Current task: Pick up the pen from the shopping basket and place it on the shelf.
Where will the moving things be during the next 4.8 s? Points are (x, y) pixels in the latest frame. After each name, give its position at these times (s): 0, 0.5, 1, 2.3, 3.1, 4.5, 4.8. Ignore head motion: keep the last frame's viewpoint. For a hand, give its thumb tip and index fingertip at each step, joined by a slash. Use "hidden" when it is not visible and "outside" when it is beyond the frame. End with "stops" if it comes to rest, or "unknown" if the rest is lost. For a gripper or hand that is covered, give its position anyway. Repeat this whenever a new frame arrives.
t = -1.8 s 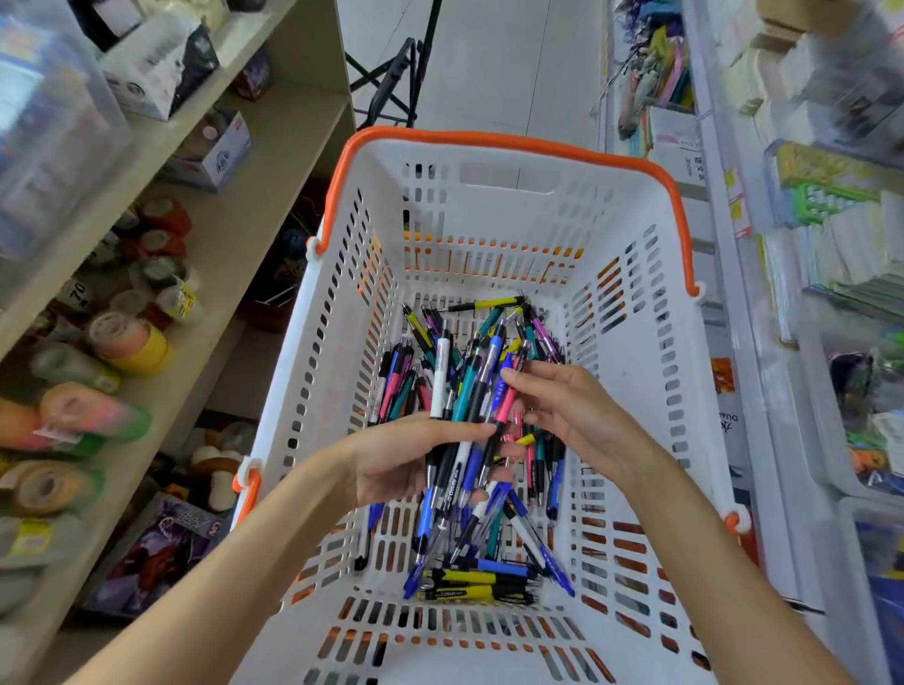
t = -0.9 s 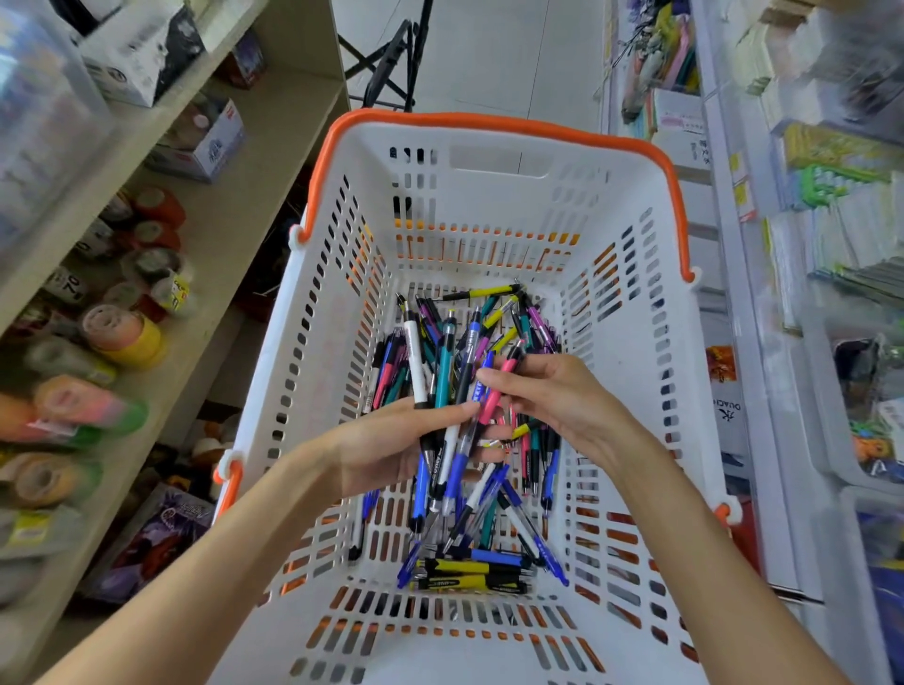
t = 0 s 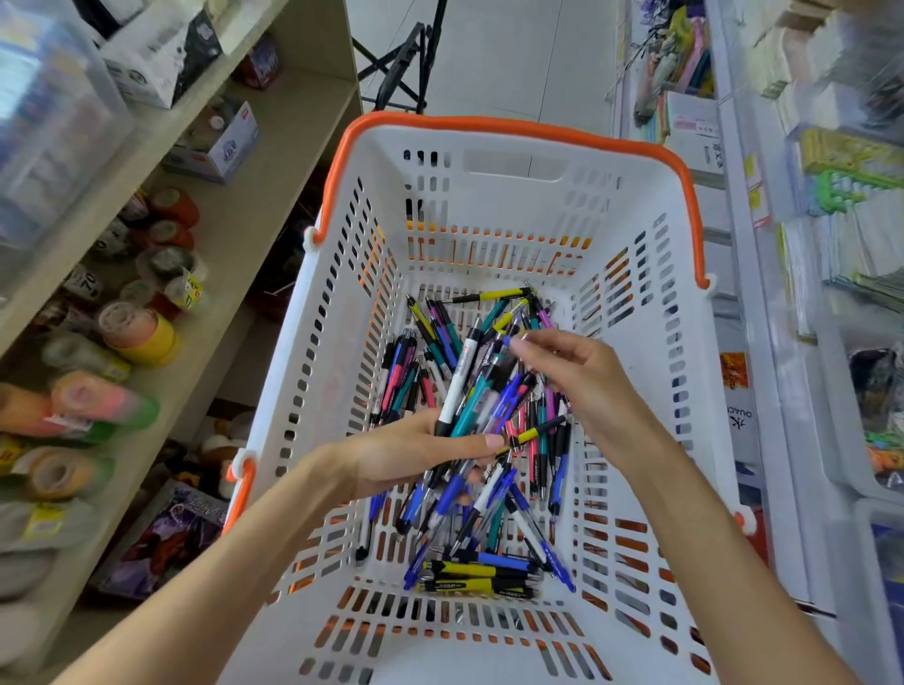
bunch of assorted pens: (459, 438) (403, 379) (416, 384) (415, 395) (457, 456) (476, 451) (477, 455)
blue pen with black grip: hidden hidden hidden (440, 446) (507, 475) (515, 467) (509, 473)
white pen with black grip: hidden (461, 328) (450, 377) (445, 384) hidden hidden hidden
teal pen with black grip: (470, 407) (391, 353) (410, 358) (394, 363) (470, 428) (473, 437) (470, 436)
white pen with black grip: (456, 388) (371, 346) (386, 349) (377, 365) (459, 411) (467, 416) (464, 424)
left hand: (506, 441)/(488, 467) (437, 350)/(455, 354) (457, 374)/(468, 384) (444, 361)/(461, 362) (498, 458)/(501, 474) (510, 486)/(512, 494) (514, 478)/(517, 497)
right hand: (512, 341)/(510, 338) (489, 374)/(488, 359) (493, 353)/(480, 359) (447, 451)/(442, 468) (507, 433)/(511, 447) (504, 343)/(459, 357) (498, 356)/(462, 377)

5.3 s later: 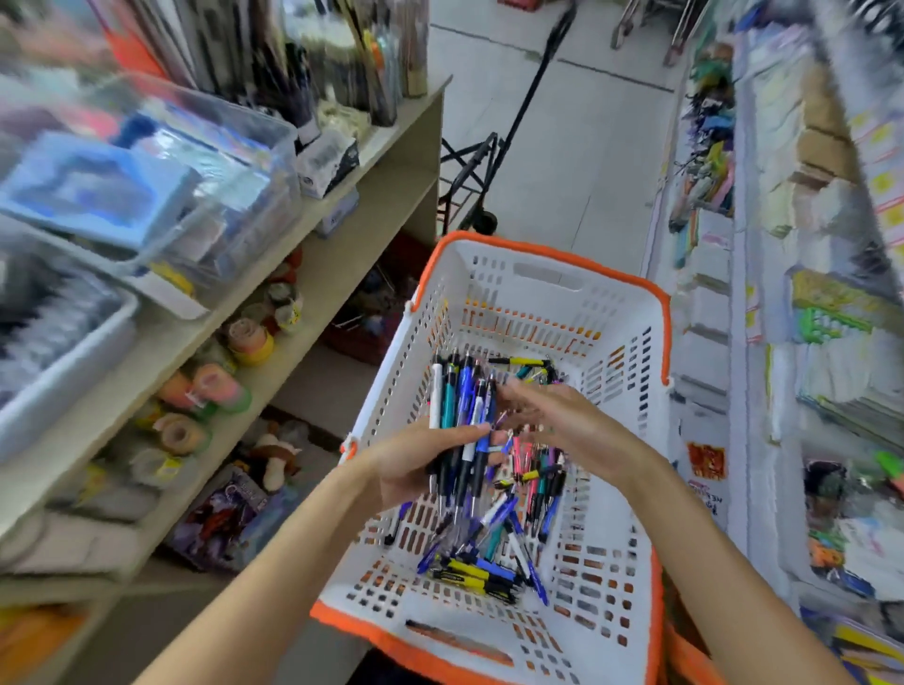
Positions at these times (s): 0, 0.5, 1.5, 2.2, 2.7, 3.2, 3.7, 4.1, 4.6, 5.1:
bunch of assorted pens: (459, 431) (84, 495) hidden hidden hidden hidden hidden hidden hidden hidden
blue pen with black grip: (483, 445) (87, 505) hidden hidden hidden hidden hidden hidden hidden hidden
teal pen with black grip: (449, 410) (47, 462) hidden hidden hidden hidden hidden hidden hidden hidden
white pen with black grip: (435, 403) (15, 469) hidden hidden hidden hidden hidden hidden hidden hidden
left hand: (493, 429)/(508, 443) (132, 469)/(161, 448) unknown
right hand: (502, 383)/(488, 393) (109, 423)/(105, 423) unknown

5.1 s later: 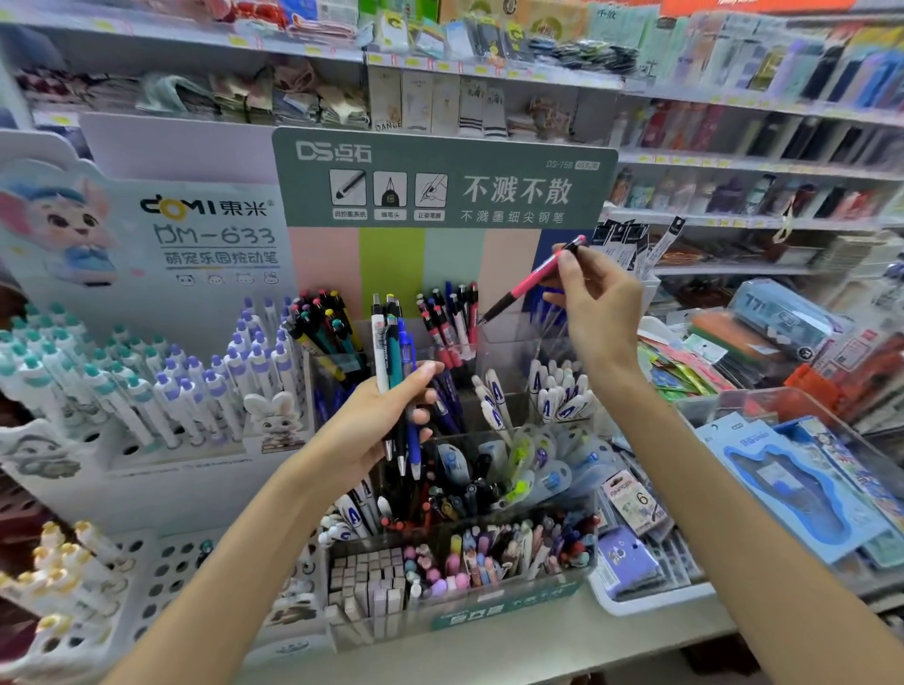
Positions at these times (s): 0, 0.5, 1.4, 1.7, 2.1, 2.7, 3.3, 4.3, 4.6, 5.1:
bunch of assorted pens: (397, 381) (391, 382) (466, 384) (454, 378) (447, 378) (452, 374) (387, 366) (392, 379) (394, 380) (398, 359)
pink pen with black grip: (531, 281) (467, 323) hidden hidden hidden hidden hidden hidden hidden hidden
translucent blue pen: (411, 395) (399, 400) (506, 393) (605, 286) (582, 301) (572, 302) hidden hidden hidden hidden
blue pen with black grip: hidden hidden (487, 343) (474, 346) (468, 347) (483, 349) (534, 259) (465, 318) stops
yellow pen with black grip: hidden hidden hidden (459, 353) (449, 360) (464, 339) (408, 334) (410, 344) (422, 342) (551, 273)
white pen with black grip: (380, 356) (373, 348) (459, 363) (444, 355) (435, 359) (445, 351) (373, 344) (377, 354) (381, 352) (388, 335)
left hand: (435, 363)/(448, 364) (411, 356)/(420, 370) (492, 363)/(511, 375) (487, 367)/(495, 369) (472, 365)/(483, 371) (482, 360)/(496, 371) (418, 344)/(441, 352) (421, 353)/(443, 364) (422, 349)/(432, 364) (422, 339)/(456, 347)
right hand: (565, 257)/(553, 252) (454, 301)/(465, 293) (526, 345)/(521, 350) (620, 267)/(630, 268) (579, 277)/(591, 280) (560, 293)/(590, 273) (552, 237)/(561, 222) (453, 326)/(473, 325) (462, 299)/(484, 302) (570, 247)/(558, 255)

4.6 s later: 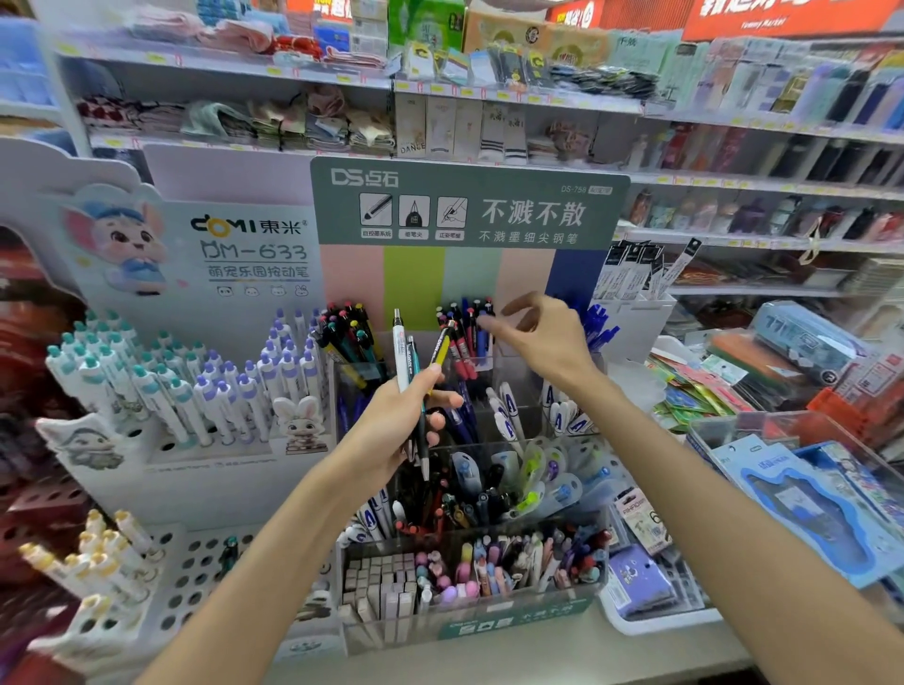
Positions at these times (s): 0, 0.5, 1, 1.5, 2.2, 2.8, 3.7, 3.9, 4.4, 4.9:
bunch of assorted pens: (412, 388) (417, 369) (428, 390) (481, 376) hidden hidden hidden hidden hidden hidden
yellow pen with black grip: (439, 353) (564, 291) (500, 325) (502, 320) (502, 320) (502, 320) (502, 320) (502, 320) (502, 320) hidden
teal pen with black grip: (414, 367) (421, 366) (433, 387) (494, 373) (508, 335) (516, 316) hidden hidden hidden hidden
white pen with black grip: (401, 362) (408, 346) (426, 355) (480, 350) (431, 365) (496, 369) (523, 336) (520, 336) (516, 328) hidden
left hand: (440, 360)/(449, 374) (440, 351)/(471, 359) (432, 374)/(437, 392) (488, 360)/(513, 360) (438, 373)/(461, 378) (498, 368)/(521, 374) (503, 312)/(530, 288) (498, 310)/(517, 290) (585, 380)/(600, 353) outside
right hand: (478, 314)/(499, 318) (583, 267)/(571, 274) (499, 318)/(506, 316) (507, 330)/(504, 326) (511, 303)/(523, 301) (501, 339)/(495, 340) (528, 327)/(528, 318) (524, 334)/(522, 321) (649, 447)/(647, 436) outside

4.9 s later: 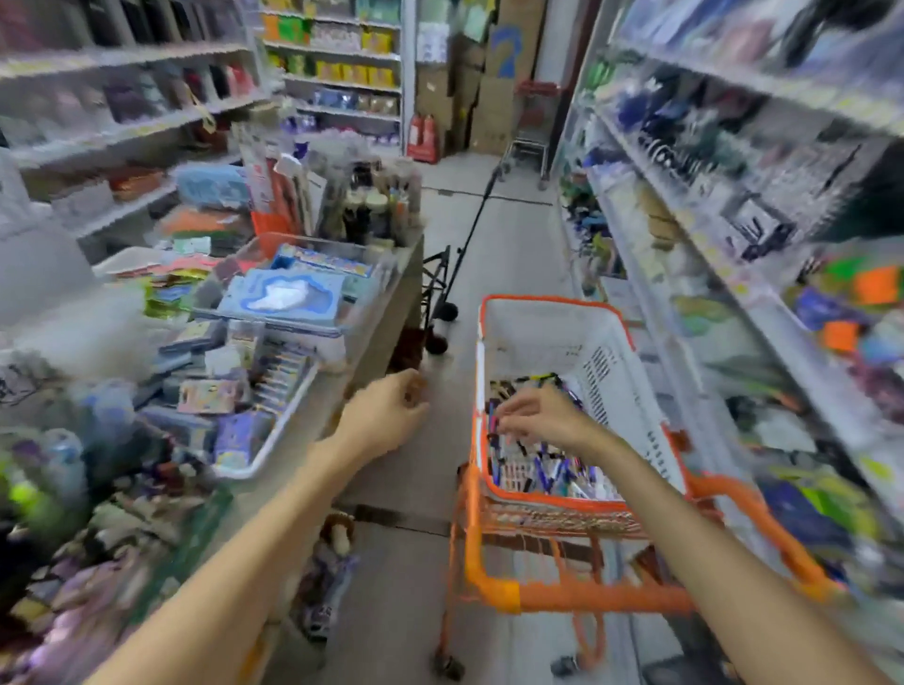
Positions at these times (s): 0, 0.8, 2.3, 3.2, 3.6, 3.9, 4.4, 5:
bunch of blue and yellow pens: hidden hidden (523, 446) (544, 419) (543, 426) (554, 441) (559, 441) (545, 427)
translucent blue pen: hidden hidden hidden hidden hidden hidden (563, 423) (573, 372)
left hand: (424, 403)/(427, 385) (541, 452)/(540, 450) (536, 433)/(535, 441) (555, 402)/(560, 411) (558, 413)/(562, 423) (581, 433)/(575, 443) (587, 441)/(577, 448) (556, 407)/(561, 416)
right hand: (500, 424)/(496, 423) (587, 463)/(579, 467) (591, 515)/(576, 512) (552, 419)/(549, 401) (578, 395)/(567, 398) (561, 406)/(563, 401) (573, 398)/(556, 401) (593, 387)/(591, 385)

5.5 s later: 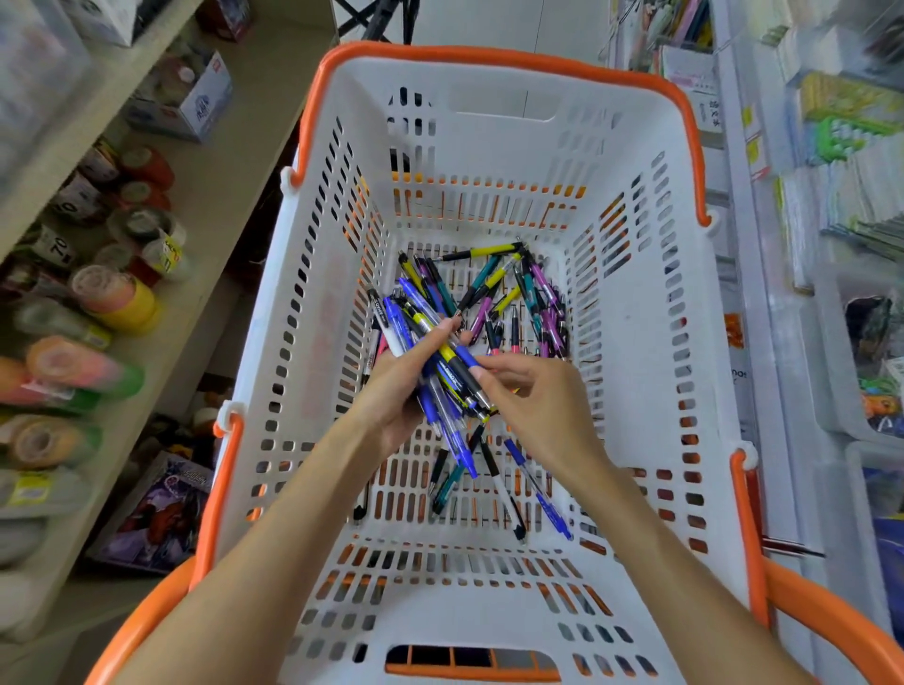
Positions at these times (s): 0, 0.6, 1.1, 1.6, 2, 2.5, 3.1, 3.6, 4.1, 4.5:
bunch of blue and yellow pens: (431, 370) (424, 361) (460, 432) (448, 453) (434, 465) (437, 436) (426, 370) (402, 344) (454, 399) (466, 425)
translucent blue pen: (438, 322) (438, 311) (507, 425) (496, 439) (479, 470) (475, 422) (436, 339) (436, 360) (509, 395) (507, 415)
blue pen with black grip: hidden (443, 375) (464, 461) (450, 477) (434, 476) (526, 350) (450, 356) (426, 336) (479, 399) (489, 429)
left hand: (451, 323)/(465, 321) (456, 325)/(462, 307) (514, 437)/(530, 440) (503, 466)/(500, 461) (493, 484)/(507, 472) (493, 423)/(504, 427) (445, 331)/(468, 332) (422, 313)/(423, 302) (488, 396)/(505, 396) (505, 420)/(525, 438)
right hand: (473, 366)/(468, 350) (463, 383)/(462, 386) (506, 342)/(504, 339) (491, 390)/(481, 371) (484, 413)/(484, 406) (595, 301)/(585, 319) (472, 373)/(460, 352) (474, 393)/(469, 389) (524, 327)/(527, 368) (496, 352)/(507, 378)

